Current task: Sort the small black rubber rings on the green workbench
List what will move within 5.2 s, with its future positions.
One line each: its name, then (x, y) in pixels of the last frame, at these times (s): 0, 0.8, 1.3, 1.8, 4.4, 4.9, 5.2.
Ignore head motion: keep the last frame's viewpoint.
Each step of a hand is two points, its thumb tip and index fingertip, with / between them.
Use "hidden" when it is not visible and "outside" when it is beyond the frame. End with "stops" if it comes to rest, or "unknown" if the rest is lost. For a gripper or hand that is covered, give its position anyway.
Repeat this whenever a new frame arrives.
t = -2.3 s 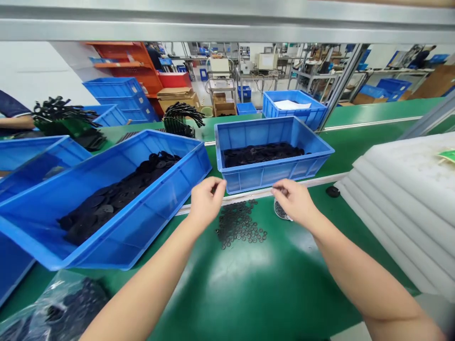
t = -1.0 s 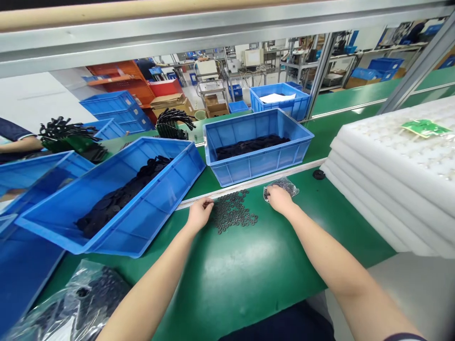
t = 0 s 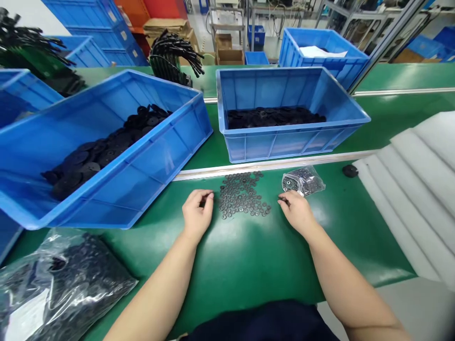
small black rubber ring: (203, 201) (243, 208) (247, 229) (240, 226) hidden hidden hidden
left hand: (213, 194)/(214, 195) (250, 209)/(248, 210) (250, 228)/(249, 225) (244, 226)/(242, 222) unknown
right hand: (280, 200)/(277, 199) (269, 210)/(266, 208) (252, 230)/(247, 229) (261, 217)/(256, 215) (254, 139)/(252, 128) (255, 140)/(251, 124) (253, 143)/(249, 128)

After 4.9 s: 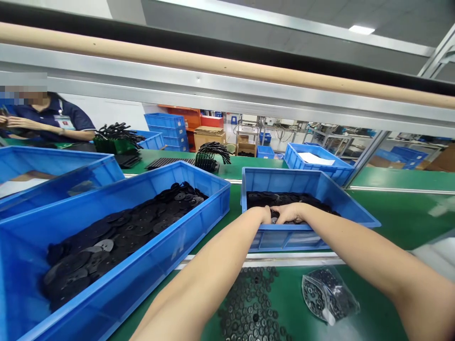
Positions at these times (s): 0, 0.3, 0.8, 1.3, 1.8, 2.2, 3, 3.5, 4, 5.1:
bunch of black plastic discs: (274, 215) (274, 215) (274, 212) (274, 202) (275, 178) (187, 282) (168, 322) (178, 333) outside outside
left hand: (273, 236)/(269, 209) (273, 233)/(269, 210) (268, 229)/(269, 210) (271, 215)/(269, 199) (263, 189)/(266, 172) (172, 290)/(187, 252) (165, 335)/(161, 299) outside/(148, 319) (217, 303)/(221, 283) outside/(226, 325)
right hand: (276, 232)/(269, 209) (273, 233)/(266, 213) (275, 226)/(270, 214) (271, 217)/(269, 203) (267, 190)/(265, 175) (189, 290)/(190, 255) outside/(188, 281) (299, 329)/(297, 322) outside outside

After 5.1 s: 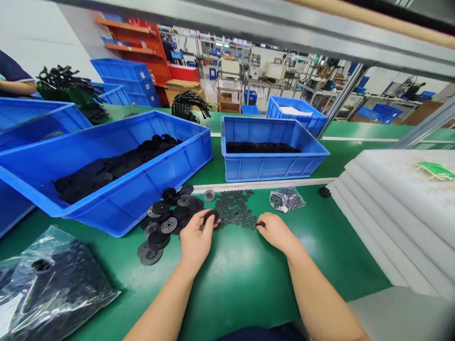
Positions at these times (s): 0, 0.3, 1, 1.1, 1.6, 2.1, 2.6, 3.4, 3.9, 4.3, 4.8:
black plastic disc: (211, 218) (231, 230) (233, 234) (228, 232) (201, 217) (197, 217) (229, 231) (200, 200) (208, 192) (232, 229) (221, 225)
small black rubber ring: (259, 224) (260, 225) (241, 236) hidden hidden hidden hidden hidden hidden hidden hidden
left hand: (215, 217)/(211, 213) (232, 226)/(232, 225) (240, 234)/(237, 233) (235, 228)/(231, 228) (205, 216)/(199, 212) (199, 221)/(195, 209) (233, 228)/(233, 235) (206, 194)/(203, 189) (215, 197)/(209, 194) (238, 227)/(238, 225) (227, 223)/(228, 223)
right hand: (260, 228)/(258, 229) (260, 229)/(259, 228) (239, 238)/(235, 238) (245, 230)/(242, 228) (258, 225)/(255, 222) (251, 222)/(250, 222) (233, 234)/(229, 234) (254, 232)/(254, 229) (254, 226)/(252, 226) (239, 231)/(236, 231) (241, 229)/(239, 223)

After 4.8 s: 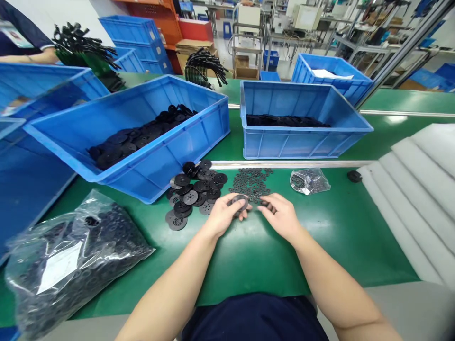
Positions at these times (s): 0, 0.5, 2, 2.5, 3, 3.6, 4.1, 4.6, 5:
black plastic disc: (240, 202) hidden (247, 208) (248, 213) (245, 212) (220, 197) (211, 193) (220, 193) (247, 209)
left hand: (247, 201)/(247, 200) (226, 176)/(224, 172) (247, 206)/(245, 203) (251, 215)/(252, 206) (253, 214)/(250, 207) (231, 193)/(223, 193) (216, 192)/(208, 191) (229, 195)/(226, 195) (254, 206)/(253, 213)
right hand: (260, 207)/(257, 201) (273, 202)/(271, 196) unknown

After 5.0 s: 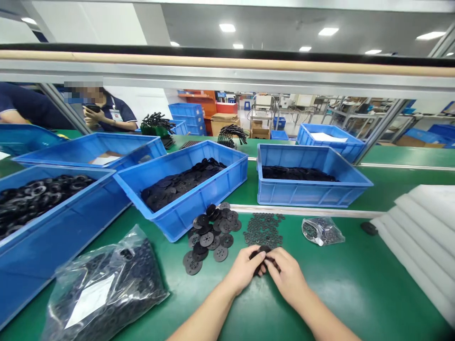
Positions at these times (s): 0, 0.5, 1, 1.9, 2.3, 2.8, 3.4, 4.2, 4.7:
black plastic disc: (262, 255) (253, 249) hidden hidden hidden hidden hidden hidden hidden
black plastic disc: hidden hidden hidden (238, 239) (264, 257) (260, 257) (249, 251) (236, 226) (237, 231)
left hand: (268, 253)/(267, 261) (259, 245)/(258, 250) (196, 176)/(180, 167) (248, 238)/(243, 237) (268, 252)/(268, 253) (265, 256)/(263, 252) (255, 246)/(254, 246) (236, 226)/(237, 221) (239, 235)/(239, 227)
right hand: (268, 260)/(264, 262) (274, 255)/(268, 251) (286, 247)/(286, 243) (283, 250)/(281, 251) (267, 260)/(263, 260) (266, 262)/(259, 258) (272, 252)/(272, 238) (279, 250)/(278, 247) (284, 249)/(281, 248)

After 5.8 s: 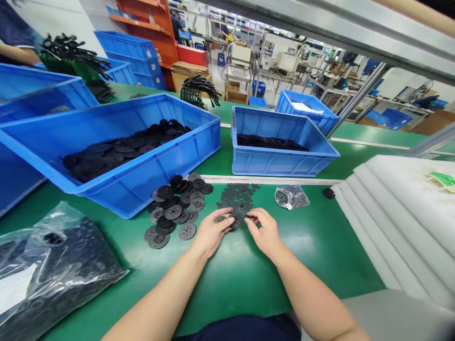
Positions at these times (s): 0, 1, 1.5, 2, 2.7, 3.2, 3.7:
black plastic disc: (227, 221) (222, 219) hidden hidden (203, 208) (233, 226) (233, 231)
left hand: (235, 219)/(230, 211) (230, 214)/(220, 212) unknown
right hand: (247, 220)/(245, 218) (233, 233)/(228, 227) unknown

